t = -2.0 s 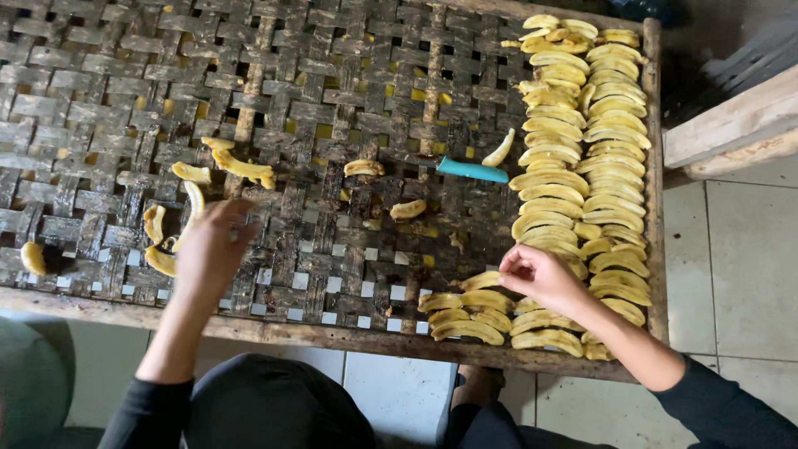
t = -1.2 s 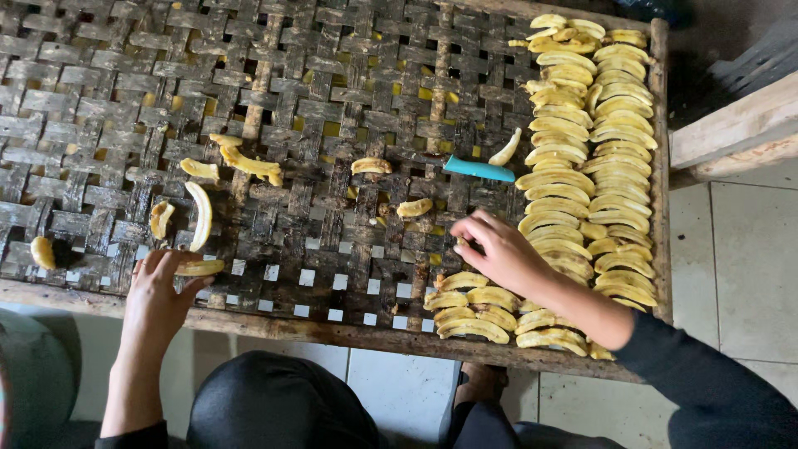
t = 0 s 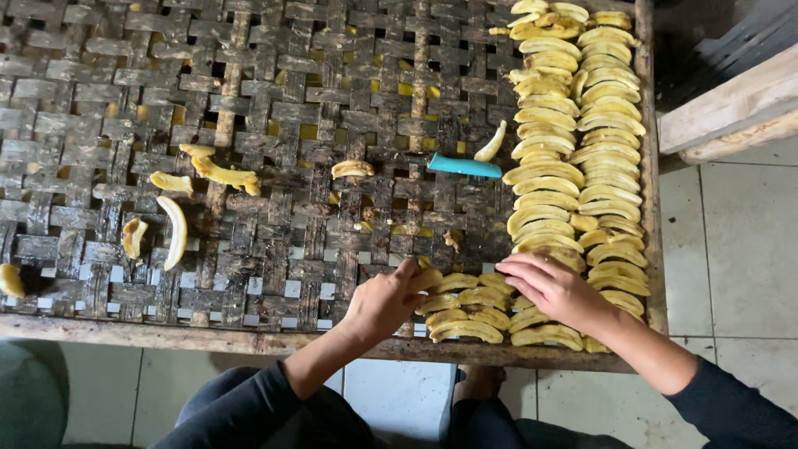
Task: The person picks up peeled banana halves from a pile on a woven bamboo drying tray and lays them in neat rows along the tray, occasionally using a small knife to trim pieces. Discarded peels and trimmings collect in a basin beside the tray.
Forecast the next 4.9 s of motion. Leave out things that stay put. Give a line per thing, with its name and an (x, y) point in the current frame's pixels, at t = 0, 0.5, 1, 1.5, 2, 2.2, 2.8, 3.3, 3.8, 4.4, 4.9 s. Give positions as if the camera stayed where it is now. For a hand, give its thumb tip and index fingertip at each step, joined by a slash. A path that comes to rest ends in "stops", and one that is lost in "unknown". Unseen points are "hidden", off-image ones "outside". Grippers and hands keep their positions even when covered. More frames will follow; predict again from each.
curved yellow banana half: (424, 267) (449, 278) (455, 247) (471, 273) (481, 257) stops
long pale banana half: (177, 232) (177, 232) (177, 232) (177, 232) (177, 232) (177, 232) (177, 232) (177, 232) (186, 206) (420, 206) (475, 246)
left hand: (423, 295)/(412, 270) (440, 288)/(433, 277) (441, 238)/(460, 237) (448, 254)/(440, 243) (439, 314)/(428, 267) (419, 307)/(417, 282) (431, 304)/(425, 294) (322, 171)/(297, 151) (210, 218)/(179, 206) (381, 201)/(382, 199) (459, 252)/(452, 240)
right hand: (512, 288)/(505, 271) (512, 292)/(498, 274) (467, 252)/(452, 234) (472, 255)/(465, 240) (499, 245)/(500, 241) (508, 250)/(507, 245) (497, 270)/(498, 264) (491, 182)/(490, 175) (445, 186)/(445, 182) (424, 234)/(417, 202) (491, 251)/(484, 239)

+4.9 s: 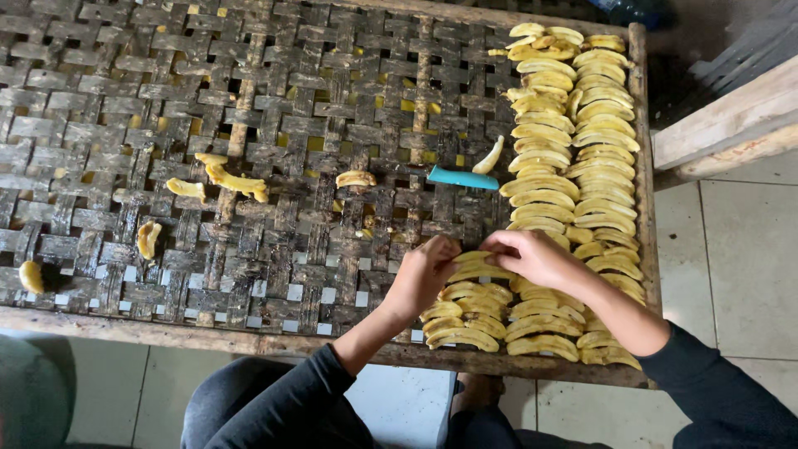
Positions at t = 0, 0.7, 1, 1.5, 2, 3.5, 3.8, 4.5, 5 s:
knife with turquoise handle: (450, 177) (450, 177) (457, 198) (353, 263) (333, 271) (303, 308) stops
pale tapered banana piece: (491, 157) (487, 163) (489, 175) (494, 165) (499, 154) hidden (473, 214) (451, 246) (451, 246)
browned short banana piece: (355, 178) (355, 178) (355, 178) (355, 178) (355, 178) (449, 227) (493, 246) stops
left hand: (459, 263)/(453, 251) (454, 216)/(447, 189) (448, 196)/(455, 176) (328, 260)/(344, 246) (310, 273)/(327, 256) (437, 240)/(439, 224) (453, 252)/(451, 243) (266, 193)/(248, 154) (242, 167)/(241, 159)
right hand: (492, 263)/(485, 252) (496, 183)/(487, 169) (497, 182)/(483, 168) (489, 162)/(461, 135) (499, 148)/(482, 141) (456, 215)/(441, 221) (482, 206)/(471, 201) (459, 232)/(453, 229) (442, 224)/(431, 209)

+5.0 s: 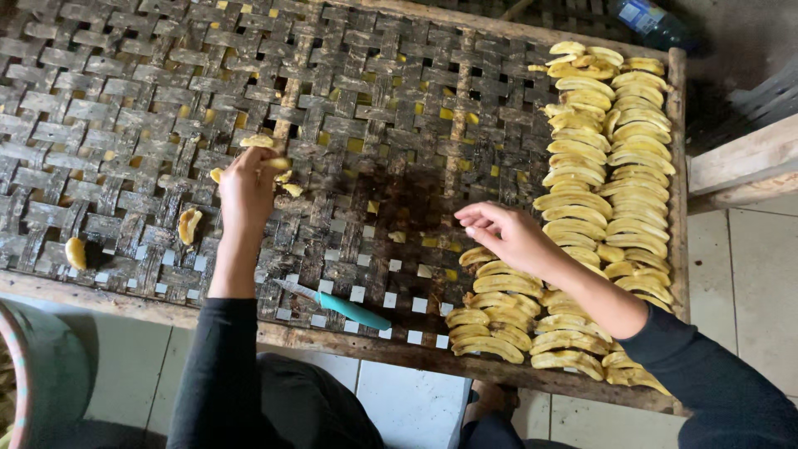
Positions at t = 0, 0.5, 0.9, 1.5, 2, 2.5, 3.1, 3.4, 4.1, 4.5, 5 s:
long ragged banana slice: (274, 165) (480, 223) (511, 231) (483, 246) stops
small flat banana piece: (257, 142) (257, 142) (257, 142) (257, 142) (257, 142) (257, 142) (257, 142) (257, 142) (245, 145) (268, 149) (308, 156)
short wedge-shaped banana slice: (217, 176) (217, 176) (217, 176) (217, 176) (217, 176) (217, 176) (217, 176) (217, 176) (217, 176) (217, 143) (214, 142)
bruised banana chunk: (188, 226) (188, 226) (188, 226) (188, 226) (188, 226) (196, 220) (186, 200) (55, 223) (41, 234) hidden hidden
stubby rounded banana piece: (76, 253) (76, 253) (76, 253) (76, 253) (76, 253) (76, 253) (76, 253) (85, 238) hidden hidden hidden
left hand: (277, 163)/(278, 155) (473, 230)/(473, 210) (491, 242)/(492, 228) (442, 235)/(443, 217) (205, 173)/(157, 168) (233, 210)/(197, 205) (205, 162)/(202, 161) (48, 200)/(56, 200) (87, 211)/(55, 206) (247, 137)/(222, 120) (247, 135)/(218, 119)
right hand: (468, 233)/(458, 217) (488, 211)/(472, 214) (519, 236)/(510, 226) (519, 223)/(512, 217) (329, 192)/(326, 188) (214, 180)/(221, 164) (265, 150)/(261, 149) (202, 162)/(200, 143) (246, 142)/(256, 127) (270, 155)/(262, 146) (303, 185)/(288, 176)

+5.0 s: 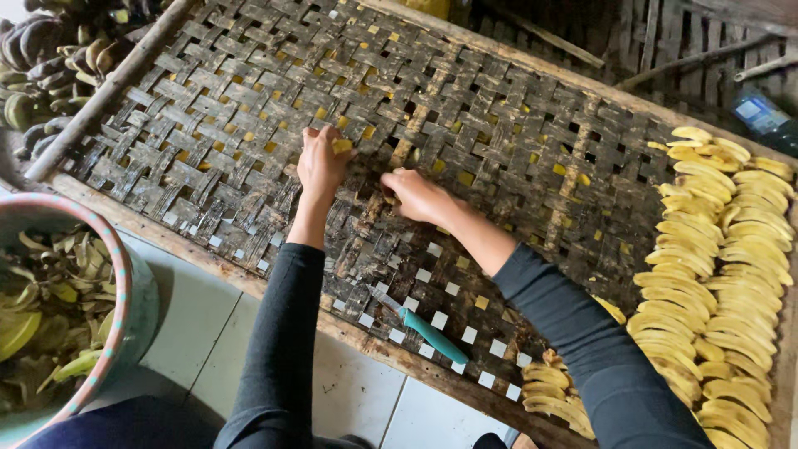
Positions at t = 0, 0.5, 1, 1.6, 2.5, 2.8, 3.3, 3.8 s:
small flat banana piece: (429, 179) (468, 195) (626, 272) (627, 297) stops
short wedge-shaped banana slice: (340, 146) (418, 166) (580, 250) (592, 262) (589, 231) (602, 232) (686, 166) (677, 173)
tiny banana scrap: (389, 197) (461, 195) (607, 272) hidden hidden hidden (626, 255) (626, 255)
left hand: (360, 145)/(340, 125) (430, 161)/(425, 173) (575, 242)/(581, 252) (607, 267)/(606, 265) (584, 235)/(588, 219) (592, 243)/(597, 224) (573, 217)/(576, 202) (600, 217)/(600, 201)
right hand: (397, 201)/(386, 190) (444, 180)/(438, 180) (600, 249)/(587, 247) (616, 283)/(605, 275) (626, 239)/(629, 228) (606, 242)/(601, 232) (660, 154)/(677, 137) (671, 154)/(692, 148)

